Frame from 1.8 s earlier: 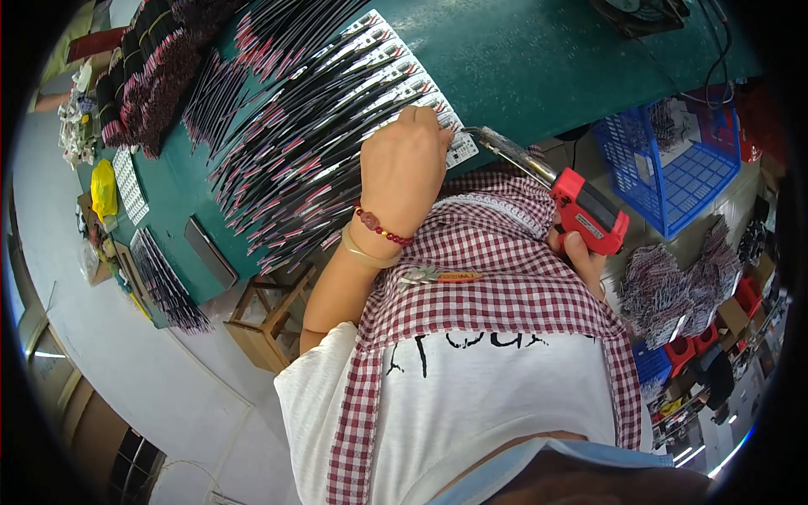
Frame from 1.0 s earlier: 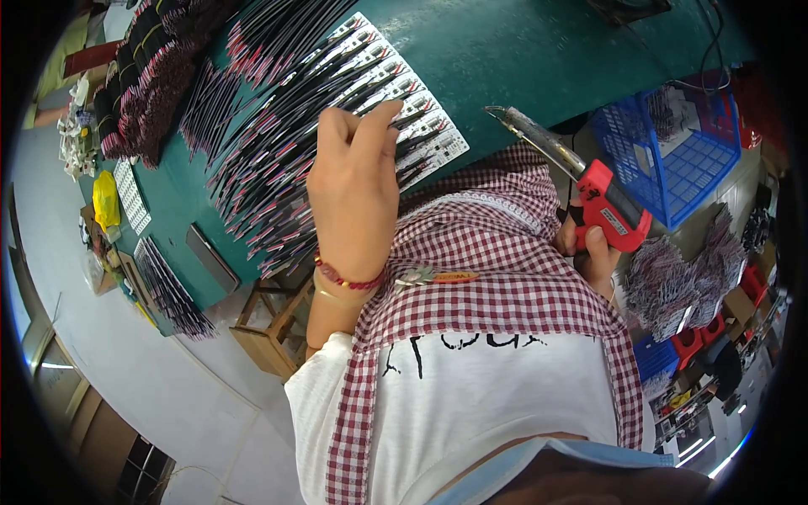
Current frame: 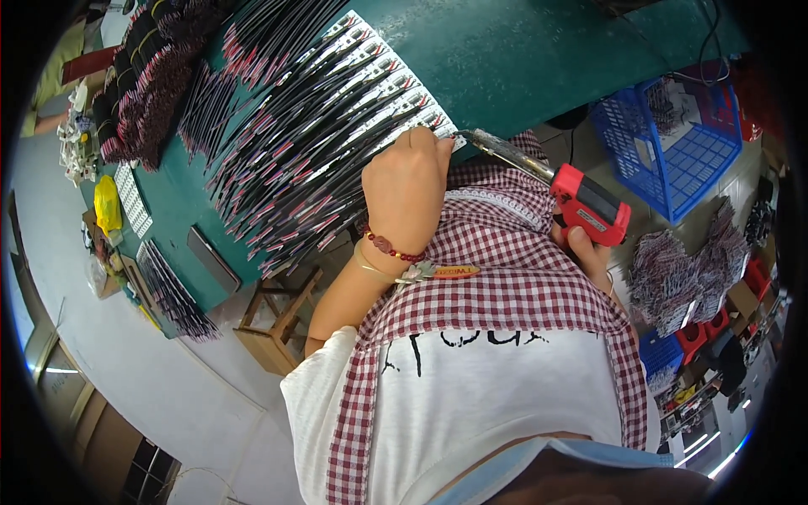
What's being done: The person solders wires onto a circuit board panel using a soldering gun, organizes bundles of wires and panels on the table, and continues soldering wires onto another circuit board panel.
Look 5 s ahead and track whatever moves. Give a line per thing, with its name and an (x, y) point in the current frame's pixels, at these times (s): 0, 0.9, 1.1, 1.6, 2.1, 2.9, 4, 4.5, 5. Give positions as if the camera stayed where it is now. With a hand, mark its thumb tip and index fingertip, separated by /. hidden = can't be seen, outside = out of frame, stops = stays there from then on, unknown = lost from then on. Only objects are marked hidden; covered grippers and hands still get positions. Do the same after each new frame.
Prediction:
red soldering gun: (573, 193) (574, 193) (578, 193) (577, 196) (579, 199) (571, 202) (568, 201) (573, 204) (607, 181)
circuit board panel with wires: (353, 117) (353, 117) (353, 117) (353, 117) (353, 117) (353, 117) (353, 117) (353, 117) (330, 133)
left hand: (448, 143)/(428, 155) (449, 136)/(426, 156) (449, 138)/(426, 157) (445, 143)/(426, 154) (446, 142)/(429, 151) (444, 139)/(427, 150) (445, 139)/(424, 143) (447, 139)/(424, 145) (431, 163)/(401, 112)
right hand: (572, 227)/(562, 207) (565, 229)/(560, 213) (571, 230)/(563, 216) (570, 234)/(563, 209) (570, 238)/(564, 214) (562, 239)/(559, 220) (557, 237)/(553, 226) (562, 240)/(556, 225) (599, 215)/(581, 186)

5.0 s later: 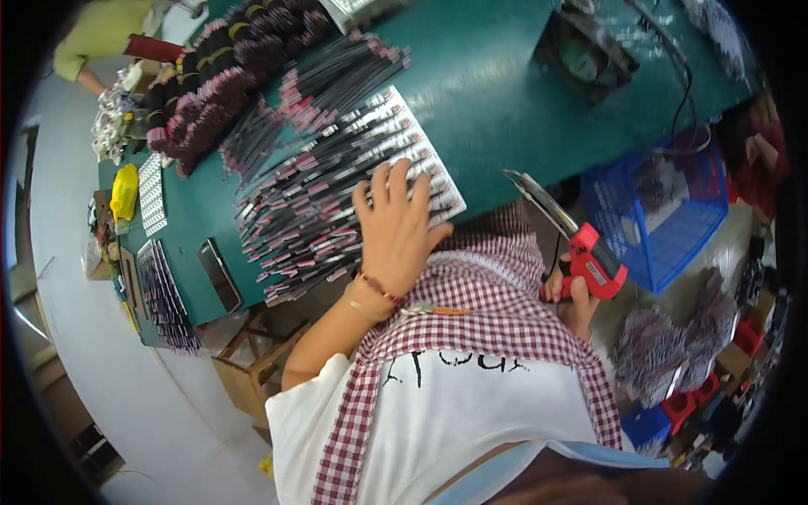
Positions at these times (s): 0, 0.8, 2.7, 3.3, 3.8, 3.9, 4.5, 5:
red soldering gun: (586, 250) (608, 223) (737, 113) (750, 124) (743, 143) (740, 147) (736, 133) (743, 159)
circuit board panel with wires: (364, 187) (347, 187) (168, 349) (181, 346) stops
left hand: (439, 229)/(422, 182) (394, 223)/(406, 194) (155, 305)/(148, 321) outside outside outside outside unknown
right hand: (578, 278)/(564, 256) (600, 243)/(585, 218) (731, 132)/(711, 111) (751, 141)/(736, 114) (742, 157)/(730, 136) (738, 158)/(728, 138) (733, 141)/(724, 123) (737, 163)/(730, 144)

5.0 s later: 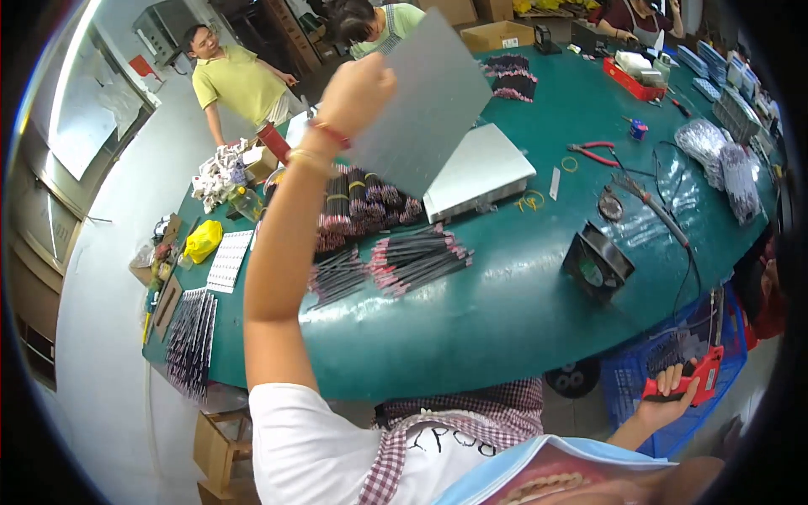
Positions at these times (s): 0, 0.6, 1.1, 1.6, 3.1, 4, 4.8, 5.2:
red soldering gun: (706, 367) (702, 387) (691, 412) (706, 392) (726, 340) (648, 246) (657, 251) (657, 251)
white circuit board panel: (410, 107) (449, 351) (443, 322) (441, 330) (435, 368) stops
bundle of black wires: hidden hidden hidden hidden (330, 193) (355, 290) (364, 357) (383, 358)
yellow rubber band: hidden hidden hidden hidden hidden (358, 294) (369, 362) (390, 359)
left hand: (387, 77)/(375, 80) (448, 384)/(456, 366) (453, 367)/(458, 342) (463, 367)/(456, 341) (345, 189)/(338, 199) (364, 306)/(375, 269) (354, 347)/(385, 336) (377, 379)/(337, 335)
right hand: (696, 375)/(693, 356) (684, 418)/(683, 399) (669, 451)/(667, 434) (670, 445)/(666, 425) (712, 363)/(700, 353) (646, 247)/(643, 258) (384, 380)/(376, 364) (404, 388)/(404, 347)

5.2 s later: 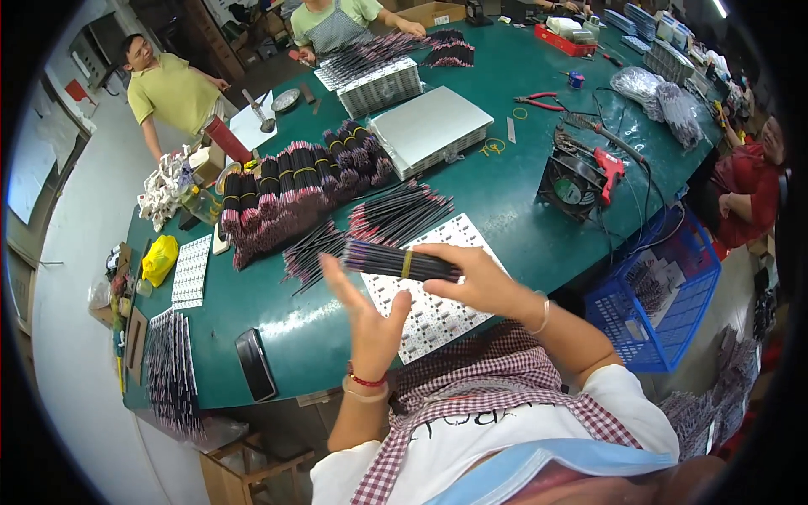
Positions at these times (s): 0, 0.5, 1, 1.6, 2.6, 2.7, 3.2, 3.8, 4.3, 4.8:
bundle of black wires: (401, 263) (312, 331) (333, 314) (377, 317) (322, 253) (323, 255) (321, 268) stops
yellow rubber band: (407, 264) (328, 331) (334, 325) (375, 326) (490, 145) (489, 146) hidden hidden hidden hidden
bunch of yellow rubber bands: (491, 148) (491, 148) (491, 148) (491, 148) (490, 147) (490, 147) hidden hidden (450, 39) (226, 150)
left hand: (399, 287)/(349, 252) (353, 318)/(346, 316) (367, 332)/(350, 313) (403, 343)/(387, 322) (318, 279)/(309, 249) (319, 282)/(307, 250) (327, 294)/(305, 253) (269, 324)/(256, 314) (209, 308)/(208, 302) (222, 311)/(223, 312)
right hand: (428, 289)/(417, 250) (353, 340)/(333, 291) (366, 339)/(359, 330) (400, 336)/(398, 329) (495, 141)/(499, 139) (492, 146)/(499, 138) (483, 144)/(487, 141) (518, 114)/(523, 114) (430, 45)/(426, 44) (222, 145)/(220, 147)

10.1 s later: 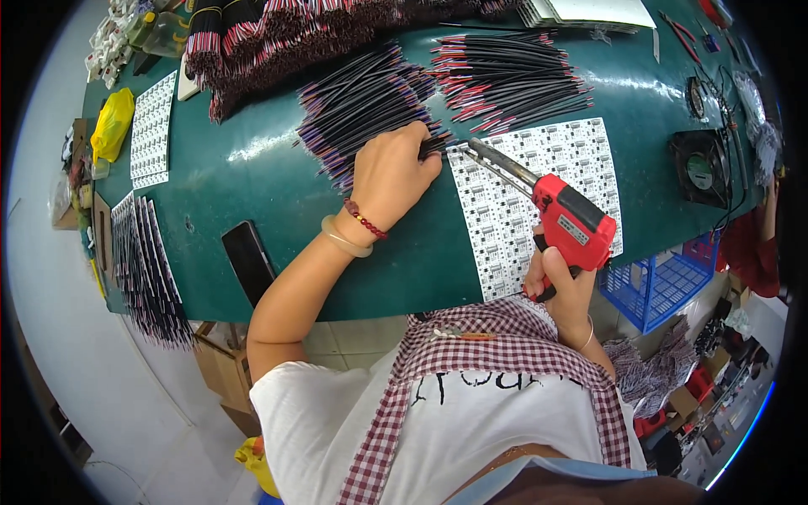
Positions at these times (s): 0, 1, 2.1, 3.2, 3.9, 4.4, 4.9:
red soldering gun: (562, 212) (559, 217) (549, 226) (578, 233) (578, 243) (556, 237) (555, 236)
small bunch of black wires: (429, 148) (430, 146) (431, 146) (432, 148) (428, 168) stops
left hand: (430, 154)/(419, 146) (432, 154)/(419, 144) (433, 152)/(427, 144) (432, 155)/(422, 147) (436, 178)/(428, 168) stops
right hand: (545, 249)/(537, 238) (543, 255)/(537, 233) (534, 259)/(528, 249) (559, 266)/(551, 240) (559, 274)/(548, 250) (539, 270)/(535, 285) (540, 270)/(534, 264)

